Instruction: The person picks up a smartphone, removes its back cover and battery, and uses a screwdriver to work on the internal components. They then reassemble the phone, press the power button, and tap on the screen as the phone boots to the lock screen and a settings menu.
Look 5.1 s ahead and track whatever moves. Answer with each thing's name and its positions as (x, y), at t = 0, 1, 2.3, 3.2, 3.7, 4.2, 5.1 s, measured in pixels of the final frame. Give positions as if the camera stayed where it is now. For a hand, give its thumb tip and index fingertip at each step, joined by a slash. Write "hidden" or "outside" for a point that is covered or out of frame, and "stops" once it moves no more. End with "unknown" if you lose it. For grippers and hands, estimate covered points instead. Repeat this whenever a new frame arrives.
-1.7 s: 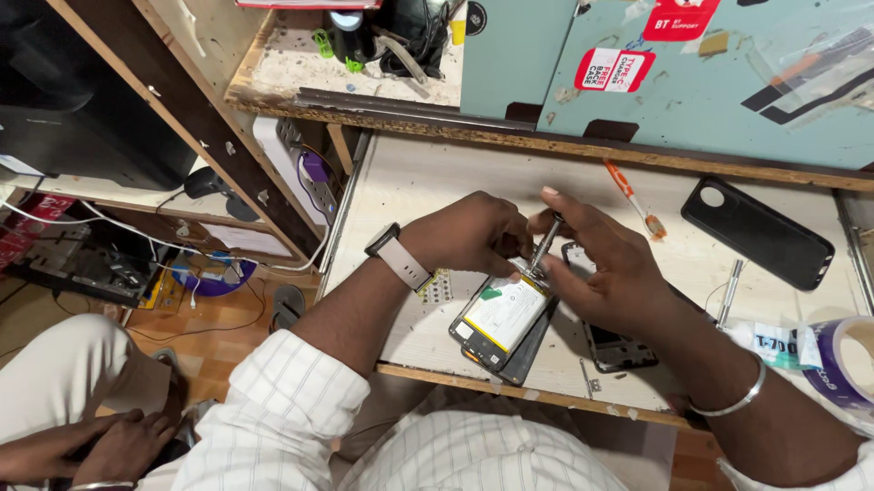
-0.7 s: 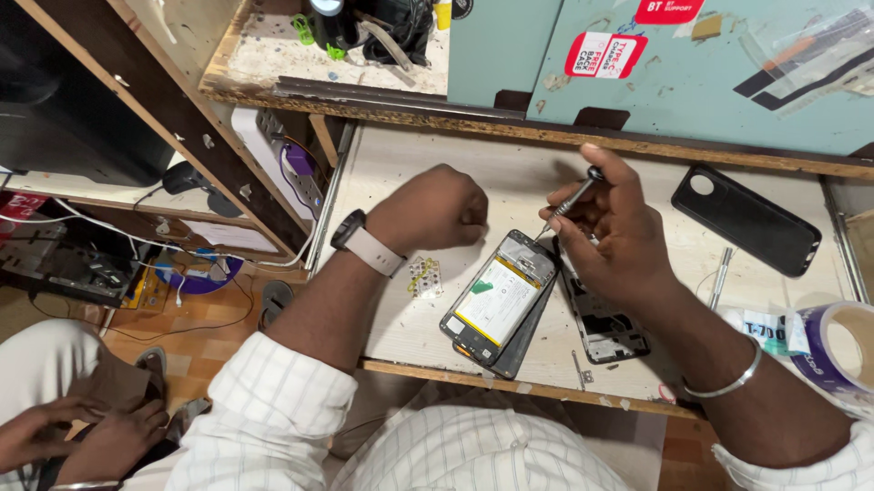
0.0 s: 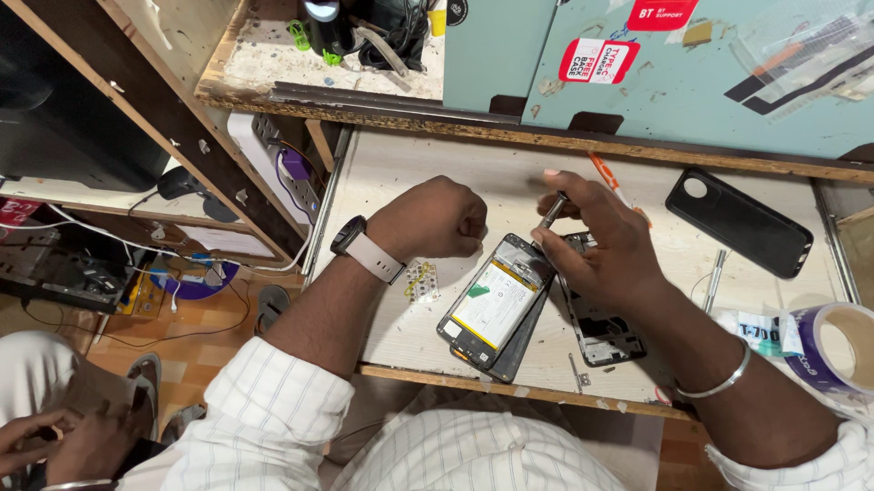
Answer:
silver precision screwdriver: (550, 217) (547, 218) (554, 211) (568, 202) (563, 206) (582, 198) (565, 209)
left hand: (478, 251)/(472, 238) (508, 281)/(514, 236) (534, 251)/(531, 236) (514, 255)/(517, 234) (507, 254)/(510, 233) (528, 249)/(533, 226) (506, 257)/(510, 232)
right hand: (544, 231)/(552, 175) (540, 236)/(548, 166) (543, 229)/(561, 165) (561, 222)/(583, 157) (558, 225)/(572, 164) (573, 230)/(592, 177) (556, 228)/(572, 166)

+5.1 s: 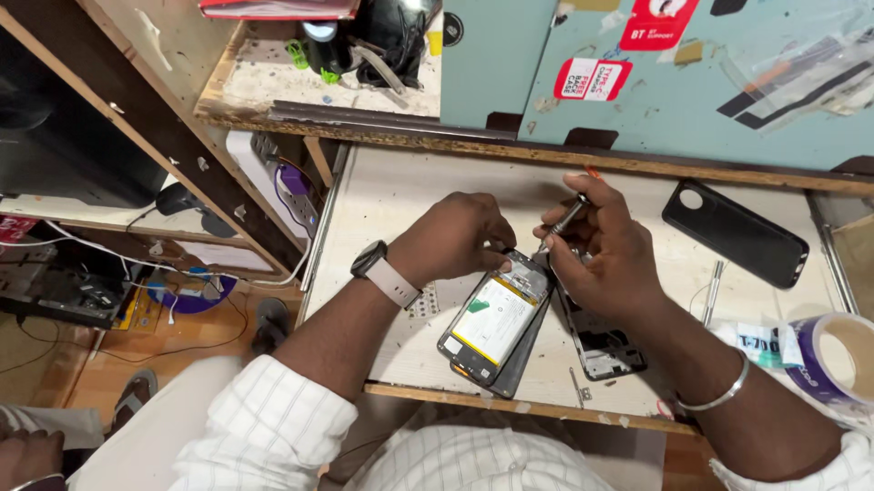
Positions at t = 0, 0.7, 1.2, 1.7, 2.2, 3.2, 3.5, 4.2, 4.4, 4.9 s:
silver precision screwdriver: (563, 222) (562, 223) (560, 223) (558, 225) (558, 225) (548, 227) (550, 224) (571, 211) stops
left hand: (505, 270)/(508, 245) (509, 274)/(514, 246) (509, 278)/(513, 249) (508, 277)/(514, 248) (511, 276)/(514, 247) (526, 273)/(527, 252) (532, 266)/(526, 253) (538, 262)/(530, 250) (531, 259)/(526, 250) (523, 245)/(519, 238)
right hand: (554, 241)/(569, 180) (554, 241)/(572, 183) (554, 241)/(566, 184) (552, 243)/(564, 186) (552, 243)/(565, 185) (541, 246)/(547, 181) (540, 249)/(551, 178) (562, 229)/(583, 164) (568, 224)/(590, 160) (565, 227)/(590, 163)

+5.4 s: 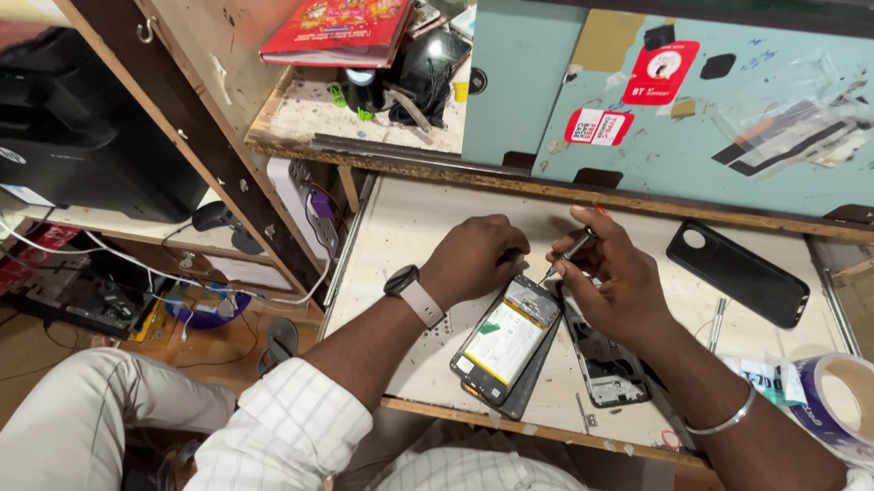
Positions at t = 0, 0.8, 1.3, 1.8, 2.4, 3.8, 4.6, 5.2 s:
opened smartphone with exposed battery: (507, 340) (506, 342) (506, 342) (509, 340) (508, 340) (510, 339) (515, 334) (481, 259)
silver precision screwdriver: (569, 252) (557, 262) (574, 250) (578, 246) (576, 247) (582, 250) (607, 237) (610, 235)
left hand: (522, 266)/(520, 254) (528, 293)/(532, 282) (536, 288)/(532, 279) (540, 289)/(532, 278) (547, 280)/(523, 269) (537, 333)/(510, 268) (538, 319)/(516, 282) (509, 234)/(506, 237)
right hand: (563, 268)/(577, 213) (558, 275)/(560, 225) (567, 266)/(582, 210) (570, 263)/(588, 206) (566, 261)/(589, 218) (569, 262)/(592, 223) (592, 246)/(621, 211) (598, 243)/(628, 211)

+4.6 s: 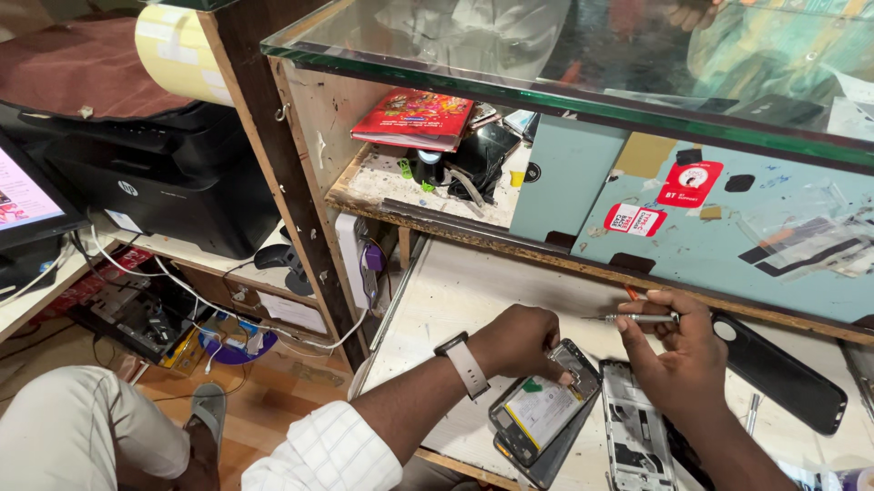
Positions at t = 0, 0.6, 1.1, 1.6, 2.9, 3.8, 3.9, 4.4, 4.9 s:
opened smartphone with exposed battery: (544, 404) (516, 325) (530, 329) (523, 356) (525, 362) stops
silver precision screwdriver: (639, 318) (642, 316) (627, 319) (613, 329) (615, 330) (614, 323) (614, 323) (612, 328) (605, 322)
left hand: (567, 391)/(547, 352) (545, 304)/(541, 307) (536, 286)/(552, 300) (533, 266)/(569, 341) (544, 281)/(576, 331) (549, 281)/(580, 334) (550, 282)/(581, 335) (551, 291)/(571, 334) (555, 288)/(569, 335)
right hand: (624, 325)/(653, 295) (630, 322)/(660, 296) (616, 327)/(638, 309) (612, 340)/(627, 323) (609, 341)/(621, 326) (613, 333)/(623, 324) (613, 332)/(623, 324) (613, 332)/(618, 319) (607, 336)/(605, 309)

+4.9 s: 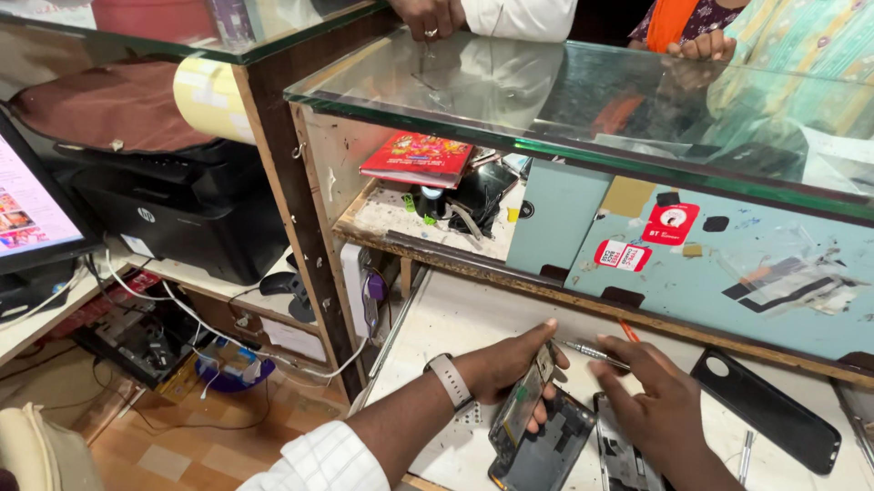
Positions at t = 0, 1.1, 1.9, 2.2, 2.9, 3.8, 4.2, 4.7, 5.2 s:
opened smartphone with exposed battery: (523, 397) (514, 399) (509, 392) (500, 373) (496, 363) (507, 380) (505, 378) stops
left hand: (550, 321)/(564, 368) (549, 327)/(554, 366) (540, 319)/(549, 364) (530, 302)/(544, 354) (520, 291)/(545, 349) (536, 309)/(555, 358) stops

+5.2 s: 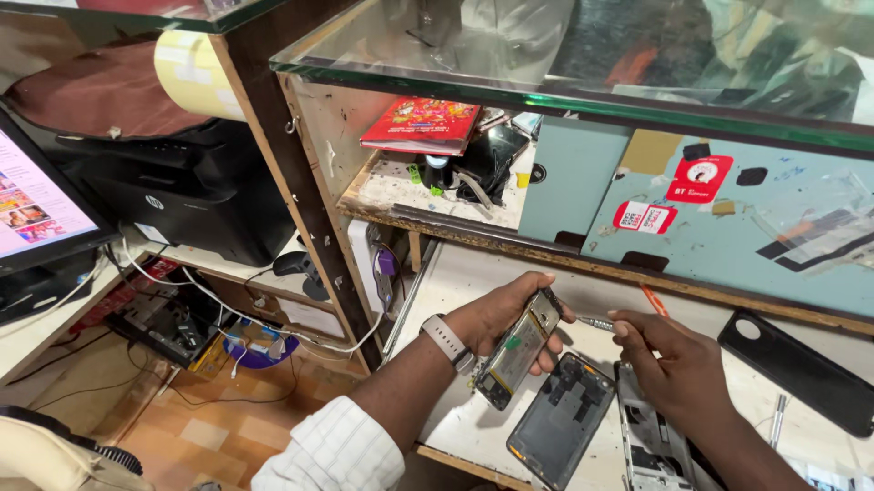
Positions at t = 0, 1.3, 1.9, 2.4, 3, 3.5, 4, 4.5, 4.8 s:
left hand: (549, 275)/(570, 321) (547, 272)/(569, 312) (548, 275)/(561, 331) (546, 273)/(560, 327) (536, 258)/(580, 305) (541, 265)/(581, 320) (548, 274)/(581, 328) stops
right hand: (612, 334)/(615, 307) (619, 344)/(610, 328) (614, 352)/(604, 340) (608, 344)/(608, 333) (618, 333)/(621, 324) (624, 329)/(628, 320) (619, 332)/(623, 322) (617, 334)/(623, 325) (616, 338)/(618, 325)

